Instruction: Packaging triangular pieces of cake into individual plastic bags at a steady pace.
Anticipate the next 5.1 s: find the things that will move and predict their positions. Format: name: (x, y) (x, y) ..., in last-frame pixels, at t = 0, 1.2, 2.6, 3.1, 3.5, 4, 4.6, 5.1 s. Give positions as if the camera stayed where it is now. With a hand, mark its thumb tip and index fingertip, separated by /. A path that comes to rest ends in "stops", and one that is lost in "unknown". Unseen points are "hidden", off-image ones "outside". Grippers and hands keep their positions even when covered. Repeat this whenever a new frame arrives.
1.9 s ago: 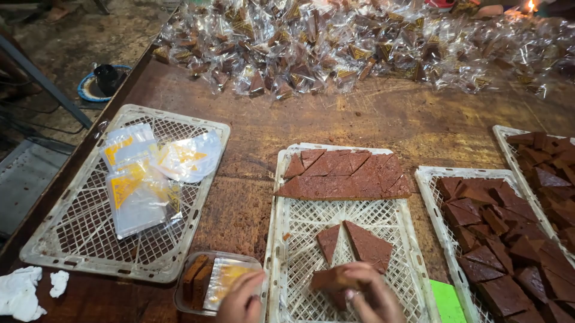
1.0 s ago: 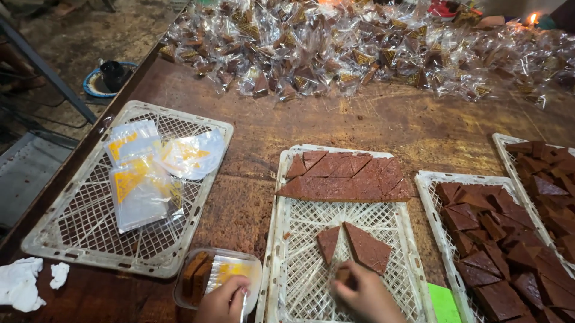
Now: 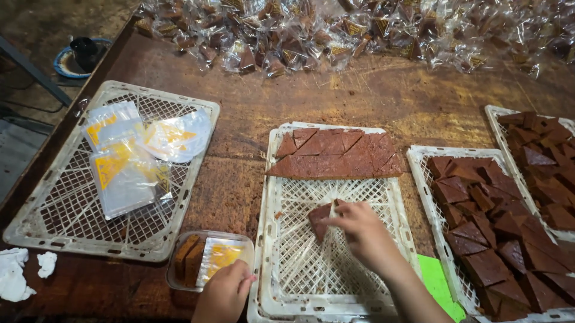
triangular brown cake piece: (352, 214) (352, 214) (345, 227) (356, 223) (296, 246) hidden hidden hidden
triangular brown cake piece: (369, 230) (369, 230) (369, 230) (369, 230) (369, 230) (342, 220) (286, 262) (293, 275)
clear plastic bag with yellow label: (223, 262) (316, 238) hidden hidden hidden hidden hidden hidden
clear plastic bag with yellow label: hidden (222, 263) (225, 261) (224, 258) (298, 253) hidden hidden hidden
clear plastic bag with yellow label: hidden hidden hidden hidden (224, 265) (227, 258) (278, 252) (300, 263)
left hand: (251, 278)/(244, 282) (270, 271)/(271, 262) (236, 291)/(237, 291) (247, 283)/(255, 271) (300, 309)/(327, 292) (237, 280)/(244, 276) (271, 269)/(287, 239) (340, 303)/(351, 289)
right hand: (342, 227)/(322, 223) (346, 249)/(324, 229) (336, 249)/(340, 212) (362, 231)/(365, 220) (305, 262)/(312, 240) (338, 230)/(335, 224) (299, 273)/(283, 260) (306, 271)/(299, 269)

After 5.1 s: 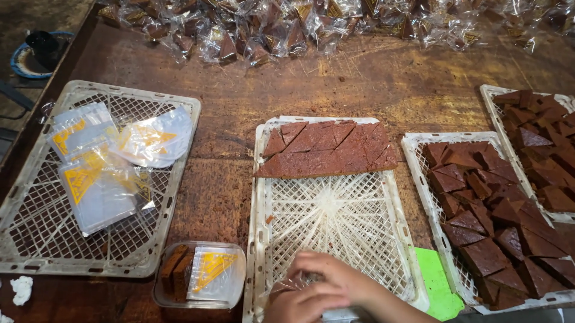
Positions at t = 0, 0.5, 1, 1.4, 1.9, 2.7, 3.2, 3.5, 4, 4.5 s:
triangular brown cake piece: (286, 289) (326, 232) hidden hidden hidden hidden hidden hidden hidden hidden
triangular brown cake piece: hidden hidden hidden hidden (299, 247) (267, 270) (310, 90) hidden hidden hidden
triangular brown cake piece: hidden hidden hidden hidden hidden hidden (310, 264) (320, 240) (306, 284) hidden
triangular brown cake piece: hidden hidden hidden hidden (293, 271) (286, 275) (281, 278) (281, 278) (281, 278) (297, 269)
clear plastic bag with yellow label: (289, 287) (327, 234) hidden hidden hidden hidden hidden hidden hidden hidden
clear plastic bag with yellow label: (214, 273) (214, 273) (214, 273) (214, 273) (214, 273) (253, 263) (313, 76) hidden hidden hidden
clear plastic bag with yellow label: hidden hidden hidden hidden hidden (204, 283) (215, 275) (212, 273) (304, 289) hidden
left hand: (335, 317)/(347, 302) (311, 288)/(322, 268) (295, 296)/(305, 272) (295, 296)/(308, 276) (265, 286)/(277, 271) (256, 284)/(265, 247) (241, 299)/(238, 304) (234, 296)/(243, 283) (280, 312)/(297, 291) (240, 289)/(245, 287)
right hand: (298, 286)/(291, 283) (321, 229)/(311, 233) (331, 148)/(335, 128) (367, 165)/(381, 160) (299, 255)/(297, 240) (284, 285)/(272, 275) (325, 272)/(297, 253) (338, 235)/(335, 229) (315, 280)/(284, 272) (302, 287)/(293, 261)

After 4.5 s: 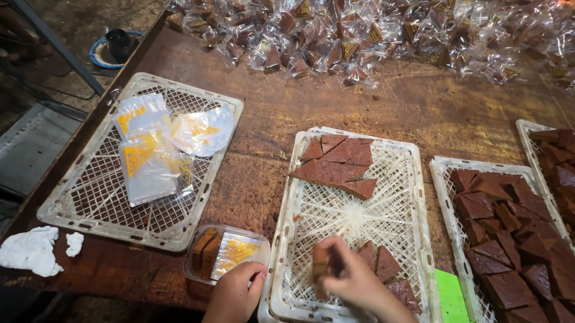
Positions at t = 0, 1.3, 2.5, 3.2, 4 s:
triangular brown cake piece: (367, 254) (367, 254) (336, 266) (294, 277) hidden
triangular brown cake piece: (386, 264) (386, 264) (386, 264) (386, 264) (316, 254)
clear plastic bag with yellow label: hidden hidden (240, 256) (281, 264) hidden
left hand: (261, 274)/(266, 274) (265, 277)/(260, 282) (256, 271)/(259, 274) (287, 274)/(293, 246) (261, 270)/(252, 269)
right hand: (323, 280)/(316, 254) (312, 255)/(330, 209) (325, 293)/(332, 250) (304, 296)/(289, 269) (321, 265)/(317, 246)

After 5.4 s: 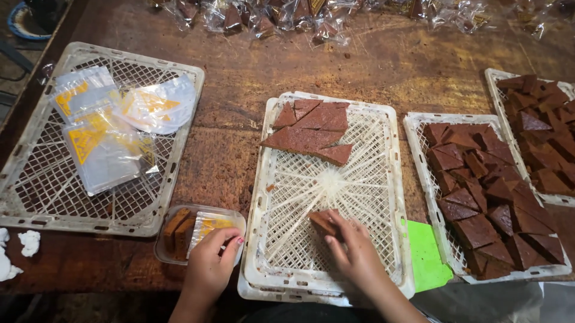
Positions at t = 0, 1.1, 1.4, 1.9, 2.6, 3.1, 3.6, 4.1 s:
triangular brown cake piece: hidden (330, 219) (329, 199) (282, 234) (304, 214) (297, 226) (301, 228) (319, 232)
left hand: (237, 240)/(239, 233) (237, 254)/(238, 259) (231, 248)/(226, 247) (229, 249)/(240, 222) (248, 247)/(251, 245) (241, 239)/(233, 240) (229, 243)/(231, 227) (225, 251)/(233, 249)
right hand: (329, 241)/(330, 211) (332, 215)/(332, 195) (332, 206)/(328, 194) (292, 242)/(276, 230) (315, 224)/(310, 207) (306, 234)/(299, 220) (308, 236)/(302, 221) (325, 240)/(320, 225)

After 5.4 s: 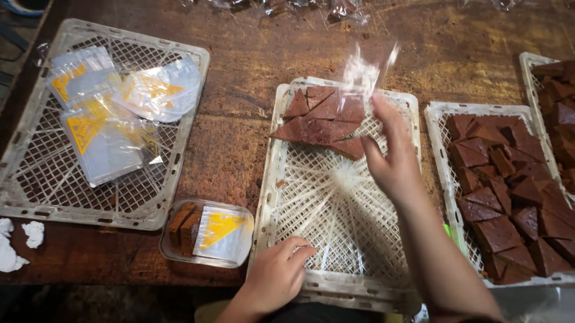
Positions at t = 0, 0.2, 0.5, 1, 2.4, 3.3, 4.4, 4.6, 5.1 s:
triangular brown cake piece: hidden hidden hidden (317, 241) (258, 119) (241, 100) stops
triangular brown cake piece: hidden hidden hidden hidden (337, 217) (352, 224) hidden hidden (386, 227)
triangular brown cake piece: hidden hidden hidden hidden hidden hidden (338, 206) (340, 208) (302, 219)
clear plastic bag with yellow label: (221, 232) (221, 232) (221, 232) (217, 233) (258, 122) (235, 102) stops
clear plastic bag with yellow label: hidden hidden hidden hidden (221, 230) (348, 234) hidden hidden (393, 227)
clear plastic bag with yellow label: hidden hidden hidden hidden hidden (219, 234) (221, 235) (222, 235) (304, 229)
left hand: (300, 265)/(312, 251) (299, 268)/(306, 253) (300, 269)/(306, 251) (261, 238)/(261, 230) (231, 253)/(243, 239) (246, 261)/(247, 259) (254, 254)/(254, 261) (254, 261)/(264, 258) (305, 279)/(327, 266)
right hand: (364, 141)/(376, 94) (304, 95)/(302, 76) (289, 124)/(296, 120) (299, 211)/(289, 191) (324, 238)/(326, 240) (390, 212)/(367, 209) (338, 217)/(333, 207) (343, 221)/(337, 201) (315, 238)/(321, 226)

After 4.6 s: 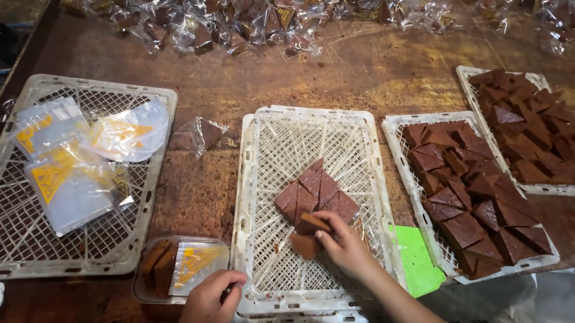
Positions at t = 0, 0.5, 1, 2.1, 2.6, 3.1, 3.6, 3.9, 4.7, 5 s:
triangular brown cake piece: (314, 223) (275, 238) hidden hidden hidden hidden hidden hidden hidden hidden
triangular brown cake piece: (286, 198) (286, 198) (286, 198) (285, 198) (252, 250) (268, 244) (268, 244) (262, 250) (247, 265) (265, 244)
triangular brown cake piece: hidden (304, 204) (304, 204) (304, 204) (304, 204) (300, 202) (267, 255) (274, 245) hidden hidden
clear plastic bag with yellow label: (199, 266) (277, 248) hidden hidden hidden hidden hidden hidden hidden hidden
clear plastic bag with yellow label: hidden hidden hidden (198, 262) (233, 247) (222, 239) (234, 233) (274, 252) hidden hidden
clear plastic bag with yellow label: hidden hidden hidden hidden (187, 264) (187, 264) (187, 264) (187, 264) (226, 257) (254, 256)
left hand: (234, 289)/(245, 285) (286, 300)/(305, 283) (215, 274)/(223, 284) (228, 278)/(219, 285) (233, 264)/(246, 233) (232, 264)/(232, 260) (246, 270)/(257, 231) (283, 313)/(306, 285) (230, 283)/(241, 244) (270, 310)/(294, 282)
right hand: (318, 237)/(311, 218) (285, 255)/(291, 243) (316, 275)/(310, 235) (278, 205)/(279, 185) (281, 263)/(260, 252) (290, 215)/(300, 204) (279, 270)/(271, 256) (278, 259)/(277, 239) (277, 271)/(257, 260) (270, 261)/(268, 222)

